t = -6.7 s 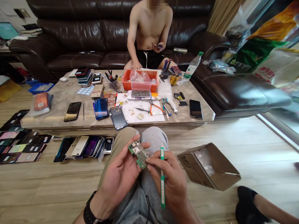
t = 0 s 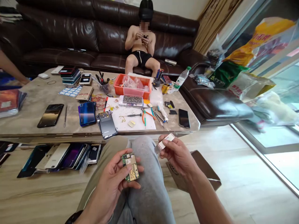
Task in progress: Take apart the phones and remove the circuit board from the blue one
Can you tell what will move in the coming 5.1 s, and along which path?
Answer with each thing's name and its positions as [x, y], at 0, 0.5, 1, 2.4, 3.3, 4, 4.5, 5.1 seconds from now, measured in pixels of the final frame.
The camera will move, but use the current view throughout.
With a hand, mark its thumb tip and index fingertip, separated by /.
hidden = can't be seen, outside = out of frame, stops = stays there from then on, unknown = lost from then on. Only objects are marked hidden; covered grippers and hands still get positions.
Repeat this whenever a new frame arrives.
green phone circuit board: [130, 167] [132, 181] [131, 182] [126, 180] [130, 179] [126, 182] [127, 177] [130, 173]
flat metal pry blade with white label: [165, 142] [166, 172] [166, 178] [165, 183] [162, 188] [155, 177] [154, 175] [161, 174]
left hand: [133, 161]/[130, 151] [138, 178]/[133, 158] [136, 185]/[130, 159] [132, 184]/[119, 163] [129, 186]/[121, 165] [118, 183]/[121, 169] [122, 176]/[124, 162] [124, 169]/[125, 157]
right hand: [161, 139]/[159, 140] [157, 169]/[156, 166] [154, 172]/[151, 171] [150, 174]/[149, 175] [141, 176]/[146, 176] [142, 171]/[142, 168] [142, 170]/[143, 167] [146, 166]/[148, 166]

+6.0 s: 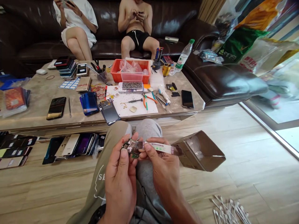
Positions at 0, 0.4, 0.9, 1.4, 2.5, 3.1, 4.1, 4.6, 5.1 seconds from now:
green phone circuit board: [132, 148] [133, 146] [133, 145] [136, 145] [147, 150] [145, 148] [100, 151] [101, 155] [101, 153]
flat metal pry blade with white label: [158, 147] [160, 148] [157, 147] [157, 148] [163, 148] [165, 145] [126, 138] [129, 110] [132, 99]
left hand: [127, 146]/[127, 137] [129, 144]/[129, 135] [130, 143]/[130, 134] [132, 143]/[134, 133] [150, 151]/[150, 144] [149, 150]/[148, 143] [98, 154]/[98, 144] [95, 149]/[105, 139] [99, 151]/[104, 122]
right hand: [145, 142]/[147, 141] [146, 143]/[148, 141] [144, 144]/[146, 142] [144, 144]/[147, 143] [153, 145]/[154, 147] [155, 143]/[155, 147] [122, 142]/[122, 141] [124, 116]/[127, 118] [127, 101]/[128, 107]

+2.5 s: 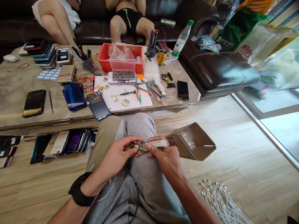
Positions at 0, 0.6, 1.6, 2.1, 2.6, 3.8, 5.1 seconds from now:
green phone circuit board: [139, 147] [137, 146] [85, 153] [85, 158] [81, 159] [116, 165] [116, 168]
flat metal pry blade with white label: [156, 144] [159, 142] [117, 135] [120, 104] [123, 91] [151, 156] [150, 166]
left hand: [143, 149]/[143, 141] [141, 148]/[141, 140] [80, 158]/[83, 144] [78, 152]/[90, 139] [80, 155]/[84, 121] [116, 166]/[120, 147] [114, 168]/[117, 152]
right hand: [146, 143]/[147, 143] [148, 140]/[148, 144] [113, 139]/[113, 139] [114, 111]/[117, 113] [117, 93]/[119, 100] [133, 160]/[134, 172] [130, 169]/[137, 184]

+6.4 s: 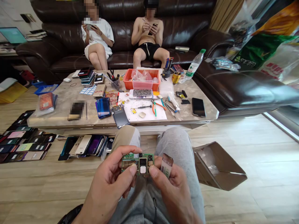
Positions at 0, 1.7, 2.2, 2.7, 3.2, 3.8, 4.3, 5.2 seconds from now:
green phone circuit board: [138, 164] [148, 160] [151, 160] [151, 160] [152, 160] [148, 159] stops
flat metal pry blade with white label: [166, 167] [178, 169] [181, 167] [182, 167] [184, 167] [180, 166] stops
right hand: [150, 165]/[148, 181] [162, 163]/[170, 181] [163, 162]/[172, 180] [165, 162]/[172, 179] [167, 164]/[171, 181] [162, 163]/[158, 178] [161, 162]/[158, 176] [162, 161]/[161, 174]

